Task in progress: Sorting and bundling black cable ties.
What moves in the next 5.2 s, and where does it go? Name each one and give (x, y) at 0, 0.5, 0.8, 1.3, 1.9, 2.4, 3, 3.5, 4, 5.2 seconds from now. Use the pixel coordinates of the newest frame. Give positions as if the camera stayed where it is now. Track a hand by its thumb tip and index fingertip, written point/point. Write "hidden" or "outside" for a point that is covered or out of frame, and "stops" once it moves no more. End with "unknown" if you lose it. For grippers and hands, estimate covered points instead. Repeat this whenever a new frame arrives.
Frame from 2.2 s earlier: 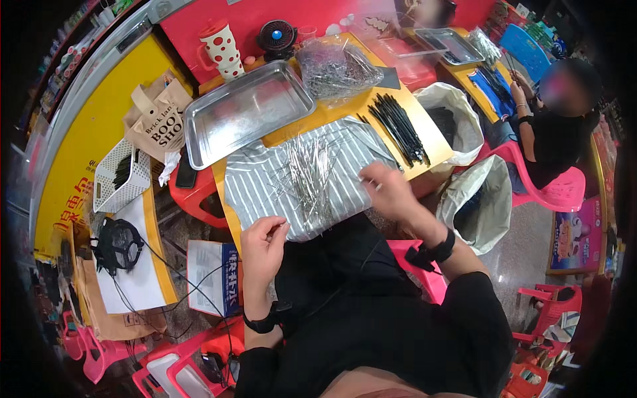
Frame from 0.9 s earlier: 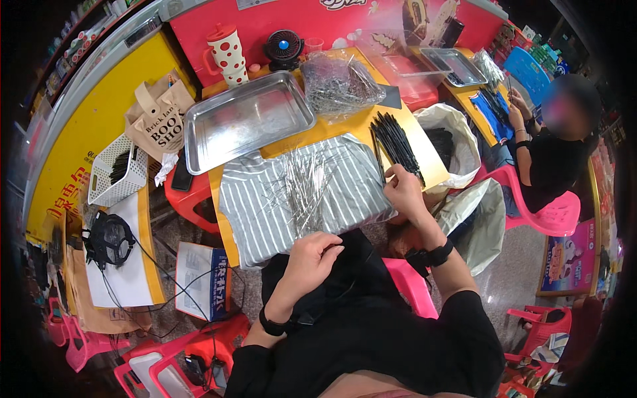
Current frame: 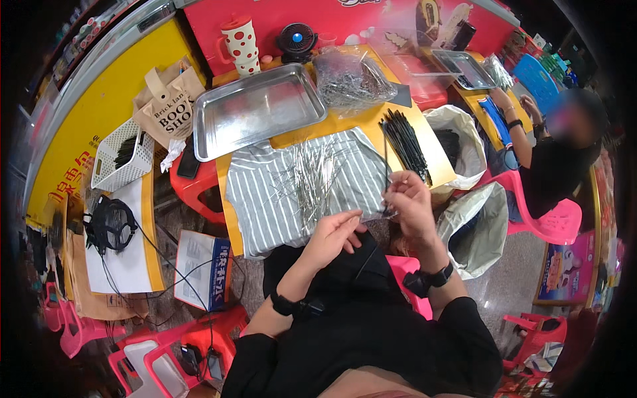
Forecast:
black hinged rib pair: (386, 174) (349, 194) (315, 194) (314, 186) (328, 192) (327, 198) (331, 207) (333, 205) (336, 205) (345, 210)
thin silver wire: hidden hidden (335, 182) (351, 199) (348, 202) (342, 198) (342, 210) (344, 212) (348, 212) hidden
left hand: (356, 223)/(363, 220) (336, 233)/(340, 219) (324, 235)/(324, 227) (328, 228)/(327, 221) (335, 232)/(335, 223) (333, 238)/(334, 228) (331, 237)/(336, 222) (331, 235)/(334, 215) (330, 236)/(332, 216) (338, 243)/(342, 236)
right hand: (387, 197)/(389, 179) (352, 210)/(353, 207) (343, 196)/(342, 187) (358, 207)/(354, 199) (350, 199)/(349, 199) (345, 195)/(343, 193) (348, 204)/(346, 201) (350, 207)/(348, 202) (354, 204)/(353, 200) (371, 178)/(365, 185)

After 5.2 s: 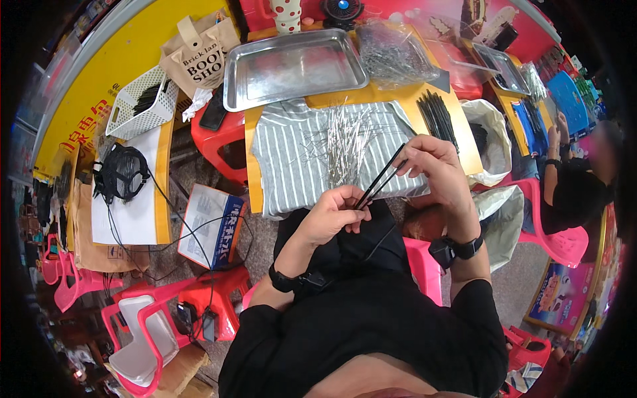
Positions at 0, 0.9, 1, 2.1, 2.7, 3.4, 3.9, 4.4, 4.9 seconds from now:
black hinged rib pair: (381, 178) (372, 176) (373, 176) (369, 180) (236, 71) (249, 80) stops
black hinged rib pair: hidden hidden hidden hidden hidden hidden (448, 139) (461, 143) (365, 154)
left hand: (364, 213)/(369, 206) (353, 200)/(362, 198) (354, 200)/(362, 198) (354, 200)/(360, 194) (247, 83)/(247, 82) (293, 142)/(295, 133) (320, 162)/(321, 156) (324, 169)/(327, 159) (376, 201)/(383, 192)
right hand: (410, 150)/(402, 157) (410, 159)/(401, 160) (410, 160)/(401, 161) (372, 185)/(376, 175) (387, 191)/(385, 183) (457, 163)/(460, 157) (454, 166)/(456, 160) (466, 169)/(472, 159) (389, 198)/(389, 184)

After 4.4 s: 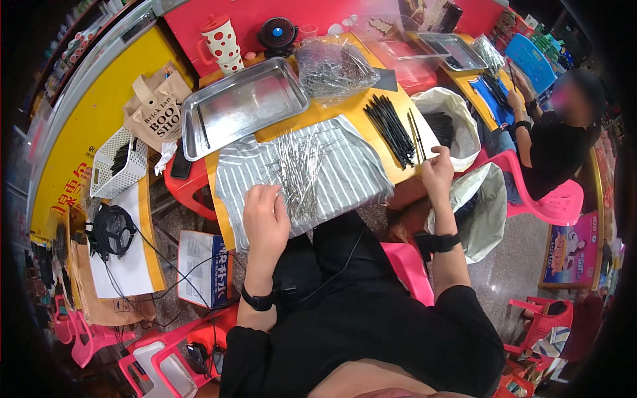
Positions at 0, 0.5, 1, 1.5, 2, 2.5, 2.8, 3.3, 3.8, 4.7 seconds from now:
black hinged rib pair: (417, 137) (312, 177) (250, 188) (261, 181) (278, 182) (285, 178) (329, 261) (316, 171) (307, 183) (300, 184)
thin silver wire: hidden hidden (307, 178) (316, 173) (337, 201) (340, 200) (339, 179) (348, 180) (332, 183) (318, 194)
left hand: (278, 199)/(278, 189) (333, 218)/(339, 208) (271, 214)/(274, 217) (280, 216)/(280, 213) (294, 216)/(292, 211) (301, 217)/(297, 211) (322, 265)/(322, 259) (323, 215)/(323, 207) (312, 227)/(309, 213) (308, 231)/(309, 208)
right hand: (428, 162)/(433, 150) (343, 213)/(341, 200) (311, 187)/(312, 183) (319, 176)/(321, 173) (347, 209)/(338, 200) (343, 206)/(335, 194) (344, 193)/(338, 179) (353, 182)/(356, 177) (324, 198)/(322, 190) (323, 198)/(321, 191)

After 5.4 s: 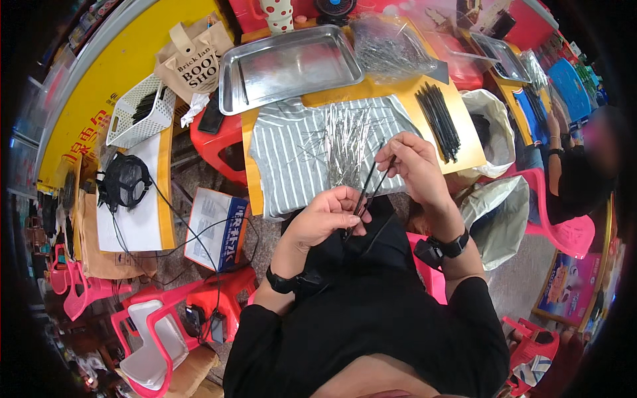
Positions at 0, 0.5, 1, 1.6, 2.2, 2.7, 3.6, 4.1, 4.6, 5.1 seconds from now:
black hinged rib pair: (369, 187) (361, 179) (362, 180) (361, 183) (360, 180) (357, 178) (347, 163) (223, 76) (246, 80) (246, 80)
left hand: (356, 221)/(363, 205) (350, 204)/(352, 195) (351, 204)/(356, 195) (350, 206)/(354, 197) (349, 204)/(352, 196) (349, 204)/(351, 195) (340, 180)/(341, 166) (235, 83)/(232, 82) (87, 309)/(85, 320) (135, 381)/(115, 379)
right hand: (394, 144)/(385, 153) (389, 150)/(380, 157) (393, 153)/(383, 161) (388, 153)/(378, 160) (361, 190)/(364, 180) (361, 186)/(360, 176) (370, 178)/(374, 156) (412, 172)/(412, 164) (459, 142)/(462, 138) (457, 157)/(459, 152)

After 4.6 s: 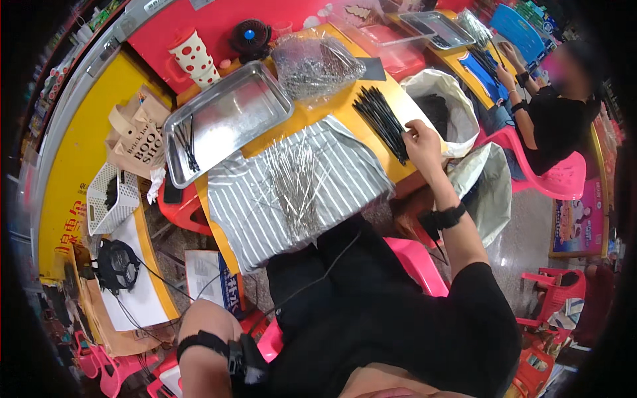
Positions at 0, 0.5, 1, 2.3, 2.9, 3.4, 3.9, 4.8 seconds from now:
black hinged rib pair: (390, 114) (384, 132) (316, 193) (268, 213) (261, 213) (269, 211) (281, 193) (286, 202)
thin silver wire: hidden hidden hidden (316, 167) (308, 184) (321, 162) (334, 151) (306, 207)
left hand: (127, 397)/outside outside unknown
right hand: (406, 135)/(408, 129) (404, 156)/(406, 150) (348, 219)/(345, 211) (317, 172)/(319, 159) (311, 189)/(311, 181) (321, 167)/(322, 156) (323, 170)/(322, 165) (309, 205)/(306, 200)

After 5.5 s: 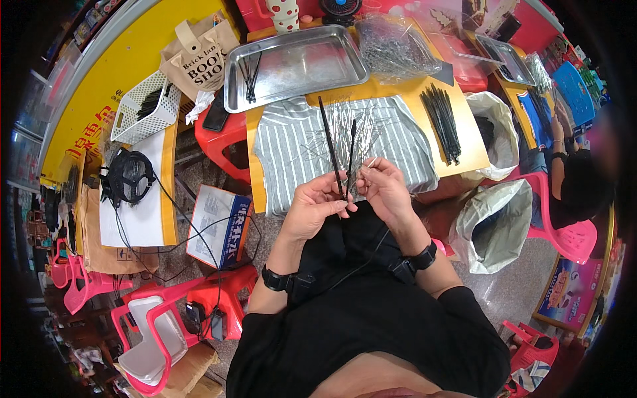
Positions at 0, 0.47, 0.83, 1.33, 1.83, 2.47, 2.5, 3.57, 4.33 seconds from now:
black hinged rib pair: (342, 159) (360, 173) (363, 173) (363, 171) (364, 173) (367, 175) (367, 175) (370, 176) (286, 105)
left hand: (344, 202)/(348, 173) (337, 210)/(344, 188) (343, 204)/(344, 197) (343, 199)/(345, 195) (344, 200)/(346, 195) (347, 202)/(350, 197) (348, 203)/(350, 197) (353, 203)/(355, 198) (289, 146)/(294, 123)
right hand: (365, 168)/(366, 164) (397, 134)/(389, 142) (395, 146)/(386, 154) (392, 151)/(382, 157) (366, 187)/(382, 151) (362, 189)/(369, 167) (363, 189)/(370, 167) (366, 189)/(373, 171) (378, 176)/(377, 160)

